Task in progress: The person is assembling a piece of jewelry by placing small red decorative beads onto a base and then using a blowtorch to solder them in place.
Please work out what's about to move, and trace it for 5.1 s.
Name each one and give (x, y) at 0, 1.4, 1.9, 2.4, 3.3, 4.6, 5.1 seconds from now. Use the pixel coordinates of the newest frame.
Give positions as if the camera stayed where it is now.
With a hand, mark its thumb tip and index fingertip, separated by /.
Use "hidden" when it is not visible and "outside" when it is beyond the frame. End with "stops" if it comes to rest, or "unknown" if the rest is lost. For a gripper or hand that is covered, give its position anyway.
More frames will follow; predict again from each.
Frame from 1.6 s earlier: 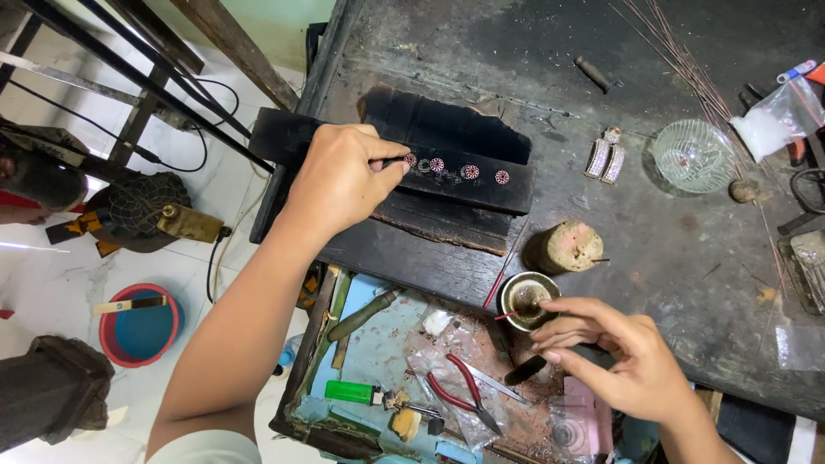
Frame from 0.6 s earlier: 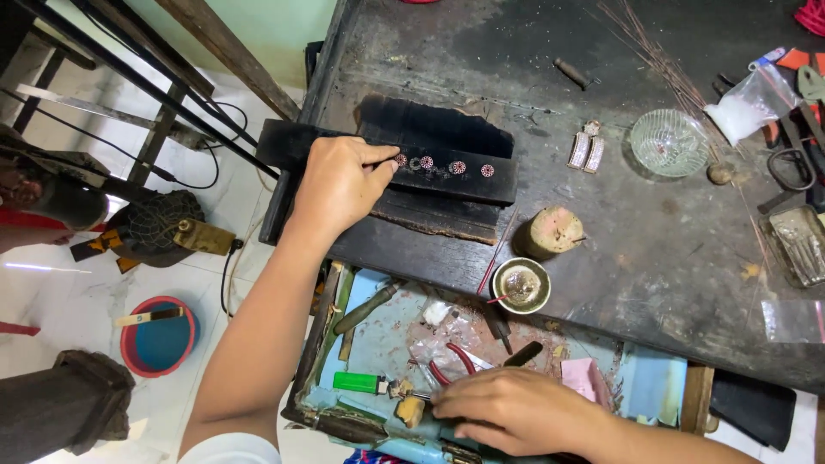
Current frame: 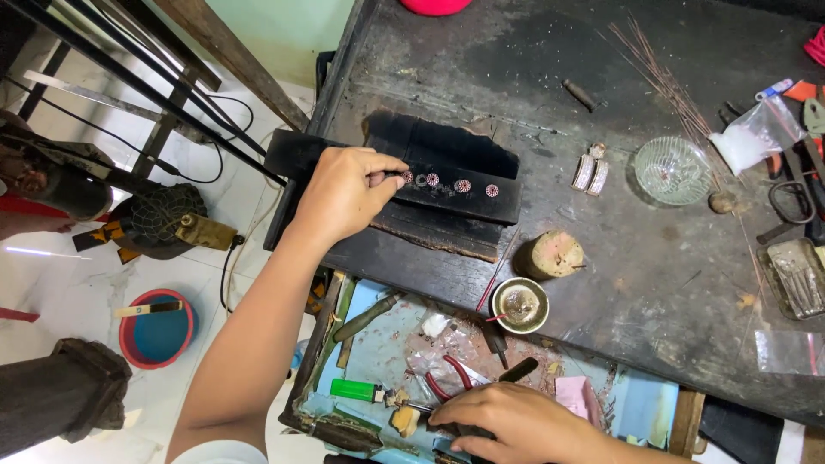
metal blowtorch: hidden hidden hidden hidden hidden (445, 285) (518, 286)
blue-lined workbench drawer: (487, 376) (492, 395) (487, 371) (495, 354) stops
left hand: (401, 177)/(408, 167) (276, 252)/(280, 248) unknown
right hand: (452, 442)/(428, 424) outside/(399, 435) (431, 448)/(418, 409) (438, 430)/(431, 385) (448, 402)/(453, 366) (437, 389)/(419, 382) (480, 387)/(450, 376)

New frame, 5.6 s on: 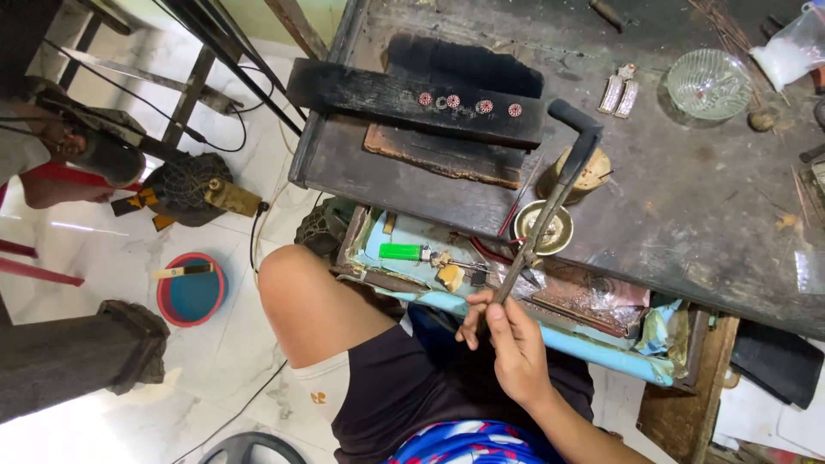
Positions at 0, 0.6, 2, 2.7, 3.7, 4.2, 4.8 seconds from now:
metal blowtorch: (541, 222) (478, 226) (455, 229) (386, 181) (364, 157) (383, 163) (372, 169)
green lighter: (404, 251) (424, 244) (445, 212) (413, 224) stops
right hand: (494, 308)/(467, 298) (462, 321)/(485, 262) (434, 318)/(467, 250) (427, 269)/(414, 224) (399, 304)/(404, 297) stops

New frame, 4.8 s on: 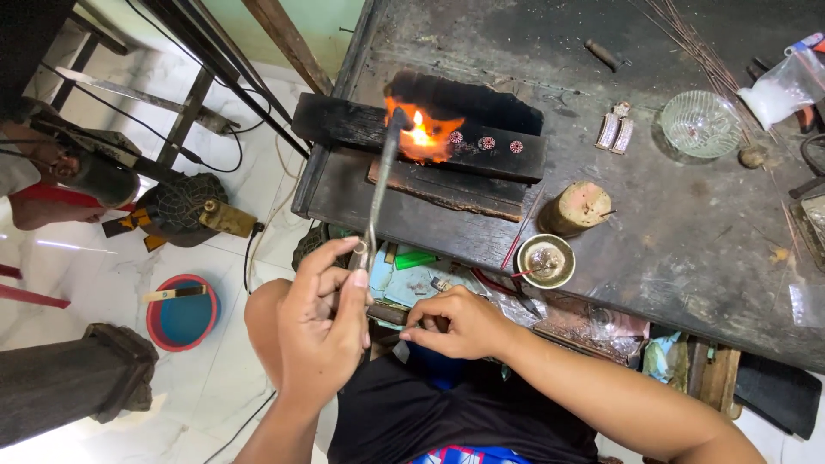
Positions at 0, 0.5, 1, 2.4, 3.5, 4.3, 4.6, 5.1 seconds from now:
metal blowtorch: (375, 213) (374, 202) (375, 211) (391, 204) (379, 207) (375, 202) (394, 203) (375, 203)
left hand: (361, 275)/(359, 241) (360, 269)/(358, 234) (358, 277)/(357, 242) (371, 268)/(372, 234) (360, 274)/(359, 241) (357, 274)/(355, 239) (372, 269)/(373, 232) (356, 269)/(356, 234)

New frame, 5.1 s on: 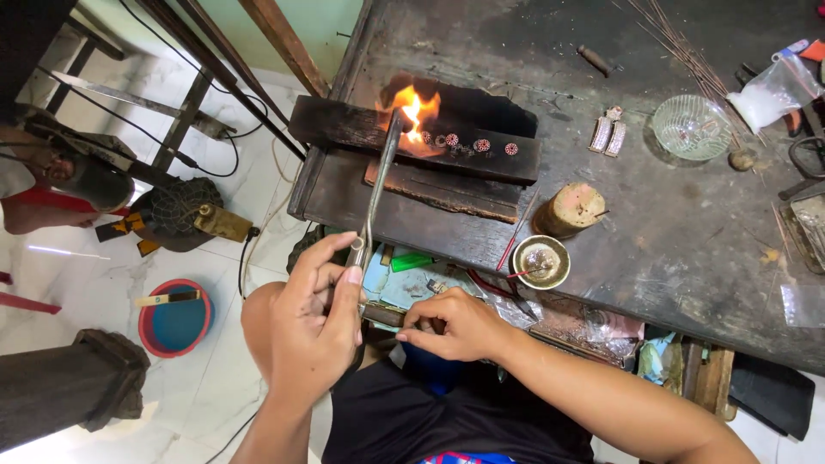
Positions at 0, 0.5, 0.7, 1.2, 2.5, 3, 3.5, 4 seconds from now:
metal blowtorch: (374, 206) (392, 201) (381, 194) (378, 208) (382, 208) (379, 189) (376, 207) (396, 199)
left hand: (355, 272)/(355, 237) (368, 266)/(371, 231) (361, 259)/(362, 226) (358, 278)/(357, 242) (359, 280)/(360, 242) (357, 262)/(359, 225) (352, 284)/(354, 245) (369, 274)/(371, 237)

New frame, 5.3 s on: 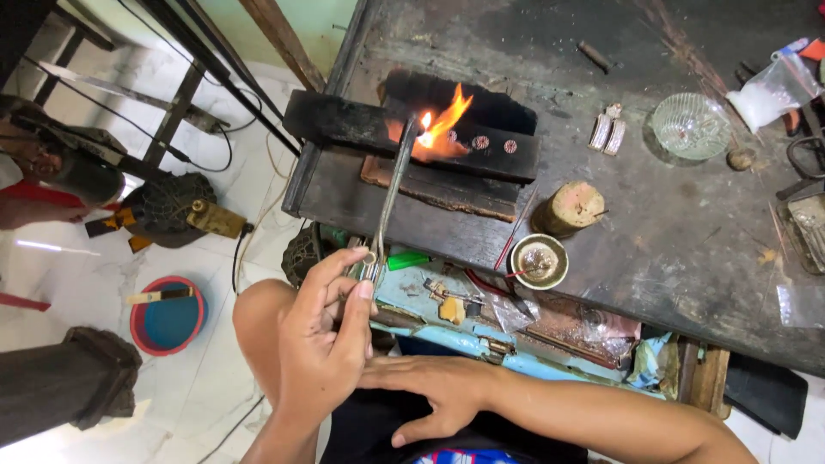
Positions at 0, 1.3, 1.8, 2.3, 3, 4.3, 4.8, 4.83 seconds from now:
metal blowtorch: (388, 210) (386, 197) (376, 209) (392, 218) (374, 192) (387, 193) (373, 203) (375, 203)
left hand: (365, 287)/(365, 251) (370, 269)/(368, 234) (362, 289)/(358, 253) (375, 296)/(372, 261) (355, 267)/(354, 233) (364, 264)/(364, 226) (344, 278)/(350, 245) (346, 281)/(351, 246)
right hand: (396, 440)/(348, 378) (394, 446)/(349, 360) (395, 451)/(347, 379) (397, 457)/(348, 385) (390, 402)/(357, 334) (387, 379)/(367, 343) (388, 354)/(379, 331) (388, 354)/(379, 330)

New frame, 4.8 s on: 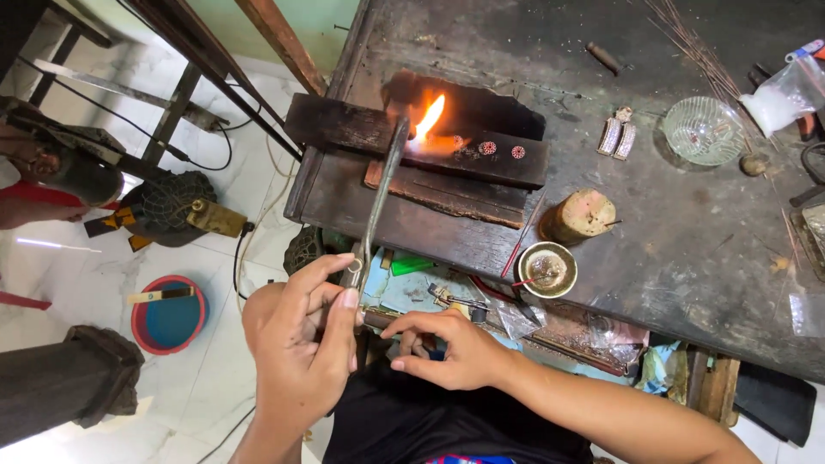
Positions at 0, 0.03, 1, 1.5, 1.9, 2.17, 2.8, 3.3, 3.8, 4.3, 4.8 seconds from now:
metal blowtorch: (378, 213) (379, 213) (378, 208) (389, 206) (377, 204) (380, 210) (395, 219) (401, 220) (404, 208) (392, 205) (377, 204)
left hand: (347, 291)/(354, 256) (350, 294)/(354, 258) (356, 286)/(356, 245) (365, 282)/(368, 243) (355, 283)/(355, 244) (358, 293)/(357, 251) (367, 302)/(371, 265) (372, 302)/(377, 264) (373, 295)/(377, 260) (364, 287)/(366, 250) (353, 284)/(353, 244)

